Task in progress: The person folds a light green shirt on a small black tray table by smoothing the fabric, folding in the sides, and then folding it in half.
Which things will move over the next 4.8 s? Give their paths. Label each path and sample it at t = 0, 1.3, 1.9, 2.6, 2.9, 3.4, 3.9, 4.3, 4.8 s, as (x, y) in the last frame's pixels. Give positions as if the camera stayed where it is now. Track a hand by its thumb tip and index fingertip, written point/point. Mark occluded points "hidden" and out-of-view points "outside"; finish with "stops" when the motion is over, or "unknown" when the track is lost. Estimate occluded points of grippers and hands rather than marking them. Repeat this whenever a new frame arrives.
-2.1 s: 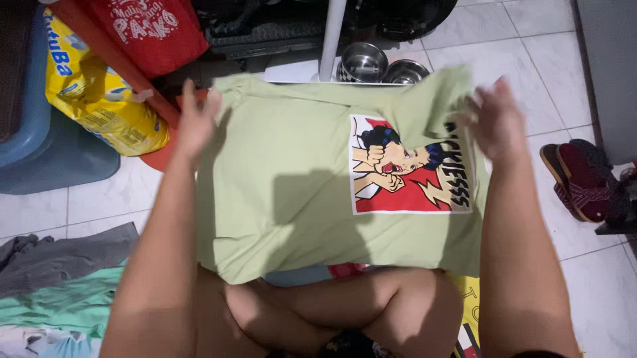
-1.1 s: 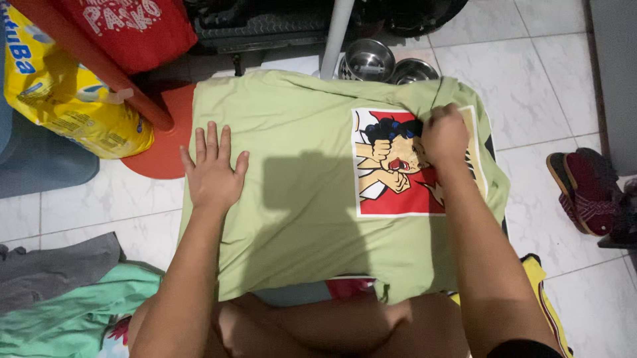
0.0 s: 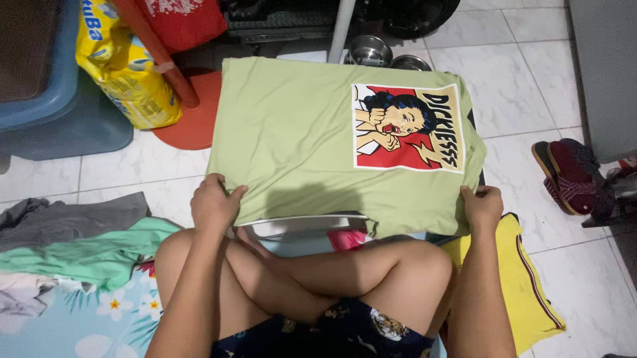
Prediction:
light green graphic t-shirt: (343, 141) (348, 142) (338, 141) (353, 143) (359, 145) (359, 147) (355, 143) (345, 139) (335, 139)
left hand: (245, 186)/(219, 179) (209, 183)/(202, 183) (202, 178)/(192, 180) (221, 158)/(216, 155) (241, 135)/(230, 143) (237, 128)/(229, 132) (219, 112)/(226, 104) (237, 142)/(221, 127) (260, 166)/(242, 144)
right hand: (464, 188)/(480, 192) (458, 221)/(462, 208) (472, 226)/(472, 214) (410, 165)/(417, 148) (397, 165)/(411, 146) (394, 164)/(408, 145) (390, 166)/(401, 146) (392, 162)/(402, 146) (479, 157)/(484, 165)

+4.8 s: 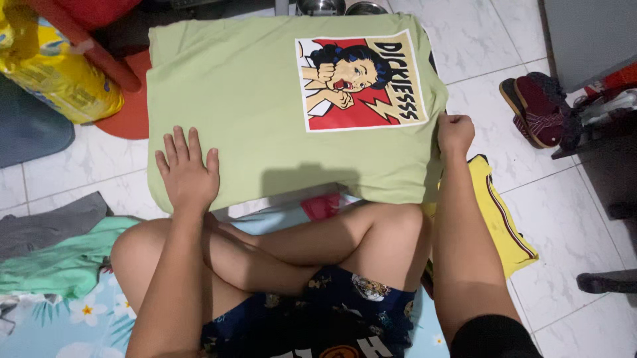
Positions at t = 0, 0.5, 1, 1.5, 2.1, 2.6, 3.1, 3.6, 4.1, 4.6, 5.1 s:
light green graphic t-shirt: (297, 111) (299, 108) (306, 108) (306, 111) (306, 111) (304, 110) (307, 109) (309, 115) stops
left hand: (213, 151)/(190, 129) (213, 152)/(190, 129) (212, 152)/(189, 129) (212, 153)/(190, 130) (211, 155)/(188, 131) (210, 155)/(187, 132) (194, 157)/(164, 137) (156, 172)/(147, 179) (154, 181)/(128, 173) (287, 150)/(272, 122) (243, 154)/(228, 127)
right hand: (446, 113)/(451, 121) (443, 114)/(453, 115) (450, 127)/(445, 118) (437, 142)/(445, 122) (447, 143)/(450, 128) (445, 141)/(452, 146) (452, 147)/(458, 144) (344, 140)/(355, 115) (346, 142)/(357, 116) (345, 144)/(357, 118) (311, 126)/(320, 100)

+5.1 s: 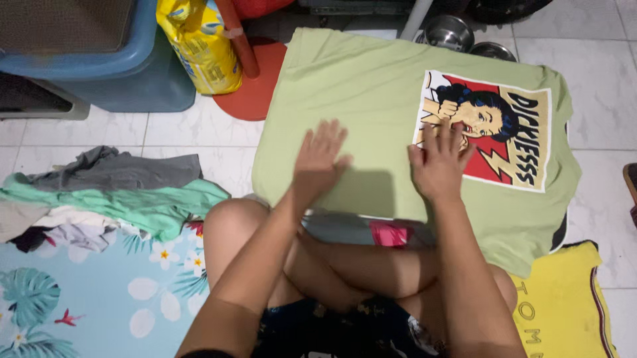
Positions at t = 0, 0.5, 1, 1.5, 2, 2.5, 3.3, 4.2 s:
light green graphic t-shirt: (416, 137) (417, 140) (420, 138) (418, 136) (406, 133) (406, 133) (390, 132) (401, 130)
left hand: (340, 156)/(333, 128) (285, 65)/(281, 68) (303, 62)/(296, 57) (296, 47)/(288, 42) (383, 122)/(377, 92) (337, 134)/(322, 107) (322, 130)/(303, 105) (317, 129)/(298, 103)
right hand: (415, 148)/(432, 125) (414, 145)/(435, 122) (414, 141)/(435, 120) (414, 141)/(433, 119) (410, 142)/(430, 119) (412, 144)/(427, 123) (557, 165)/(564, 175) (413, 172)/(448, 147)

